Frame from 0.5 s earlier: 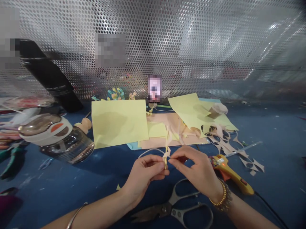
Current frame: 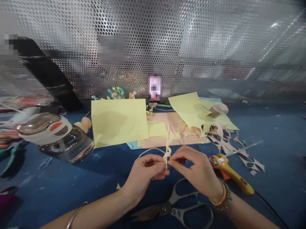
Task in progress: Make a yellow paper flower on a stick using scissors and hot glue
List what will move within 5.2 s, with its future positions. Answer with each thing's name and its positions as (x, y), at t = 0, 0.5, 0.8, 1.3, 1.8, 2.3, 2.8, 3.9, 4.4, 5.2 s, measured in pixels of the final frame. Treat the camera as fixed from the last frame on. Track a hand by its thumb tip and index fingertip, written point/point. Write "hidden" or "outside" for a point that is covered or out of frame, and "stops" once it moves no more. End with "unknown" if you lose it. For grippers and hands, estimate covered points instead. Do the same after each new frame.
right hand: (170, 161)/(171, 164) (170, 162)/(171, 165) (171, 161)/(171, 164) (171, 161)/(171, 166) (171, 161)/(171, 165) (172, 161)/(171, 166) (172, 161)/(171, 165) (173, 158)/(170, 162) (177, 156)/(175, 164) (169, 163)/(168, 164)

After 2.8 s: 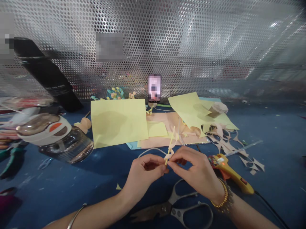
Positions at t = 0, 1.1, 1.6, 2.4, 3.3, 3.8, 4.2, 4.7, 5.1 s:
left hand: (167, 167)/(165, 165) (166, 162)/(164, 161) (166, 164)/(164, 162) (168, 166)/(167, 165) (165, 162)/(162, 160) (164, 161)/(161, 159) (164, 161)/(161, 159) (165, 162)/(163, 160) (166, 164)/(164, 163)
right hand: (171, 161)/(171, 165) (173, 158)/(170, 162) (176, 156)/(174, 164) (169, 163)/(168, 164) (175, 160)/(170, 163) (174, 155)/(178, 169) (173, 156)/(169, 161) (167, 160)/(163, 158) (166, 163)/(166, 163)

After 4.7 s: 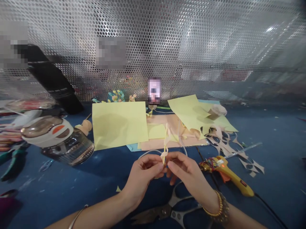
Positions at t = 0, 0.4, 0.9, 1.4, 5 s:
yellow paper flower on a stick: (165, 148) (166, 149) (168, 149) (167, 148) (163, 116)
left hand: (165, 164)/(163, 162) (166, 166)/(164, 165) (166, 168)/(165, 167) (167, 167)/(165, 167) (162, 128)/(160, 126)
right hand: (167, 162)/(163, 160) (166, 165)/(166, 164) (166, 165)/(167, 166) (166, 164)/(167, 165) (156, 102)/(156, 101)

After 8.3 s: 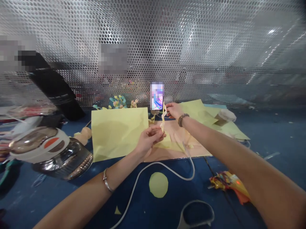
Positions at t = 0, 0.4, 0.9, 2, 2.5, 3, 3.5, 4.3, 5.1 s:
yellow paper flower on a stick: (163, 120) (163, 129) (171, 154) (172, 155) (174, 156) (174, 155) (173, 155) (177, 155) (174, 156)
left hand: (164, 133)/(161, 130) (165, 149)/(160, 143) (170, 175)/(166, 165) (171, 176)/(167, 168) (172, 178)/(169, 169) (172, 178)/(169, 168) (173, 177)/(169, 168) (152, 150)/(152, 145) (132, 117)/(137, 106)
right hand: (164, 106)/(164, 106) (184, 146)/(189, 154) (181, 171)/(177, 169) (174, 175)/(170, 174) (173, 175)/(171, 176) (173, 175)/(172, 175) (173, 175)/(171, 175) (175, 173)/(174, 174) (173, 175)/(172, 177)

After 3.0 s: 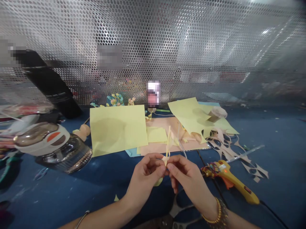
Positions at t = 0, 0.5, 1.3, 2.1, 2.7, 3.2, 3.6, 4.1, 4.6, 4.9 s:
yellow paper flower on a stick: (168, 147) (167, 147) (170, 147) (167, 148) (168, 147) (167, 146) (159, 127) (146, 114) (149, 119) (149, 119)
large yellow paper sheet: (119, 129) (119, 129) (119, 129) (118, 130) (112, 116) (115, 123) stops
left hand: (166, 166)/(163, 159) (167, 166)/(163, 159) (148, 144)/(149, 140) (129, 114)/(134, 103) (114, 94)/(115, 87) (129, 107)/(130, 100) (159, 142)/(164, 139) (149, 127)/(151, 127) (151, 130)/(152, 130) (151, 130)/(152, 130)
right hand: (167, 164)/(165, 165) (167, 164)/(165, 164) (168, 162)/(167, 164) (166, 164)/(166, 166) (166, 164)/(165, 166) (165, 162)/(165, 166) (158, 140)/(162, 149) (158, 108)/(158, 109) (158, 96)/(160, 95) (159, 98)/(160, 97)

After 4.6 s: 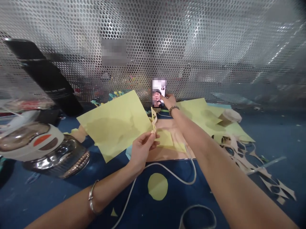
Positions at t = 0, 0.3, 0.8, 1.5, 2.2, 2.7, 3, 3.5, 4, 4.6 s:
yellow paper flower on a stick: (154, 122) (154, 121) (153, 120) (165, 145) (171, 151) (172, 152) (173, 152) (174, 155) (177, 157) (178, 157)
left hand: (156, 134)/(156, 133) (155, 134)/(156, 133) (155, 133)/(156, 133) (170, 161)/(171, 162) (174, 166)/(176, 166) (175, 167)/(178, 168) (176, 169)/(179, 169) (178, 171)/(180, 171) (181, 174)/(183, 176) (182, 174)/(183, 176)
right hand: (164, 95)/(166, 94) (164, 97)/(166, 96) (166, 95)/(167, 94) (184, 176)/(183, 181) (192, 178)/(192, 186) (188, 175)/(183, 174) (187, 177)/(182, 176) (179, 188)/(181, 180) (180, 188)/(181, 185) (181, 184)/(182, 182)

